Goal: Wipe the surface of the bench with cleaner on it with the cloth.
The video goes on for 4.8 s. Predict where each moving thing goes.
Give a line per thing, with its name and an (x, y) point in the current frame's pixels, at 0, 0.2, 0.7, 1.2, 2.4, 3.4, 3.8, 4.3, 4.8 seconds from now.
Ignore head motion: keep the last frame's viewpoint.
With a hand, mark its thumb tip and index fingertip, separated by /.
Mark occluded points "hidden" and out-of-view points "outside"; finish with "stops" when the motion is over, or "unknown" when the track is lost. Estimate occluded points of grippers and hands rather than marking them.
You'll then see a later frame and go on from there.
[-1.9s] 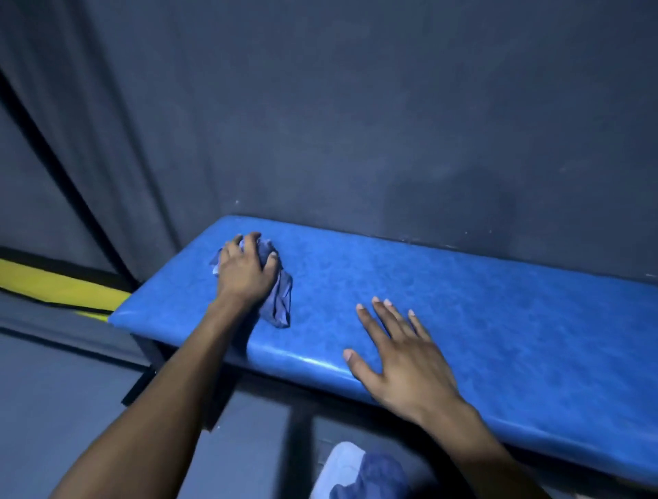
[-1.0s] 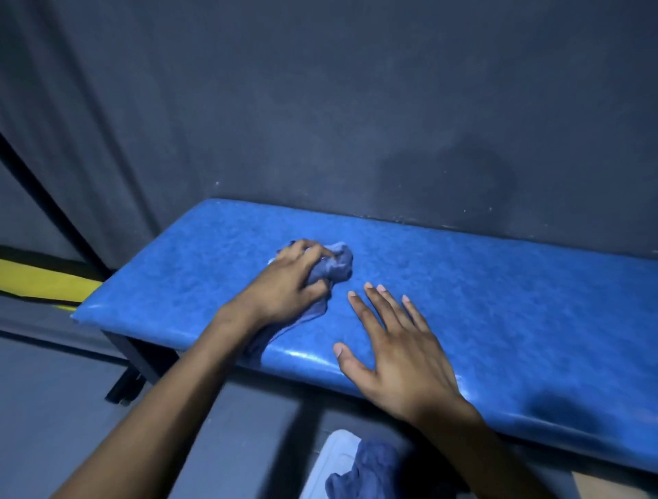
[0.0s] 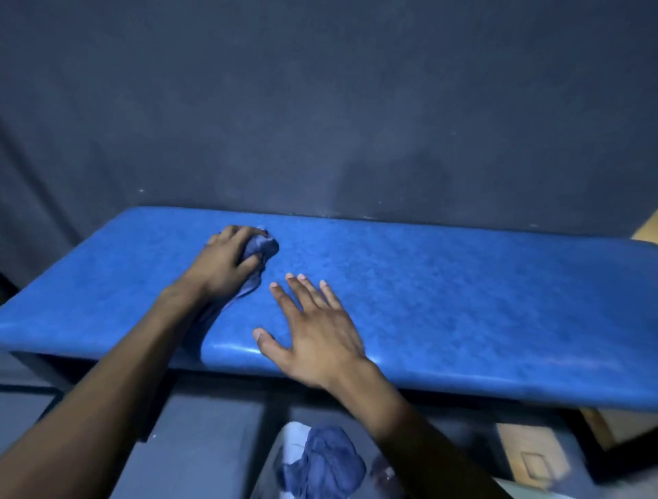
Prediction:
blue cloth: (250, 262) (282, 270) (533, 282) (532, 302) (528, 298) (531, 289) (464, 294) (530, 322) (602, 495)
left hand: (256, 259)/(261, 240) (284, 259)/(292, 240) (559, 280)/(544, 255) (538, 306)/(544, 287) (561, 288)/(559, 269) (563, 275)/(551, 256) (495, 288)/(489, 269) (544, 332)/(536, 303) outside/(609, 486)
right hand: (259, 332)/(278, 283) (337, 327)/(350, 282) (567, 331)/(587, 303) (568, 334)/(595, 303) (567, 336)/(599, 305) (555, 334)/(601, 303) (551, 334)/(583, 300) (568, 334)/(577, 305) (617, 453)/(622, 408)

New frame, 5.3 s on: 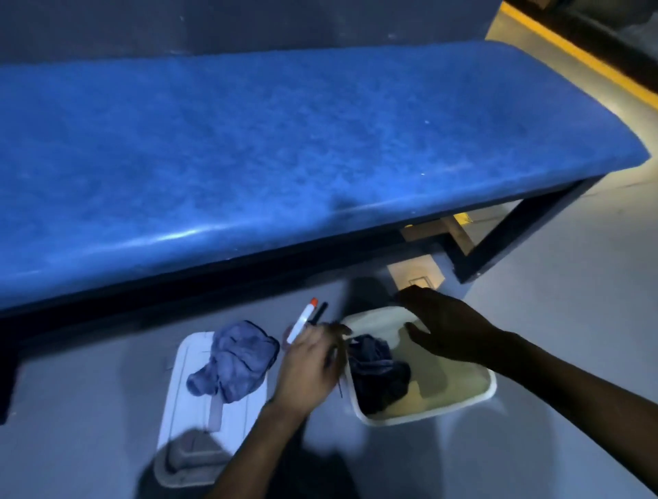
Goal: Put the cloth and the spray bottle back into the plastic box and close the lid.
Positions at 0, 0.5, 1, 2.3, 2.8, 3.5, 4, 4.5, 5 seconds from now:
blue cloth: (236, 361) (233, 355) (241, 352) hidden (380, 359) (380, 359) (380, 359) hidden hidden
spray bottle with red nozzle: (303, 327) (290, 341) (419, 345) (431, 351) (431, 351) (431, 351) (431, 351) hidden hidden
white plastic box lid: (211, 412) (211, 412) (211, 412) (211, 412) (211, 412) (213, 397) (288, 335) (421, 355) (414, 361)
left hand: (338, 344)/(348, 337) (250, 374)/(234, 347) (249, 385)/(242, 364) unknown
right hand: (408, 327)/(394, 300) (299, 331)/(296, 330) (456, 315)/(453, 332) unknown

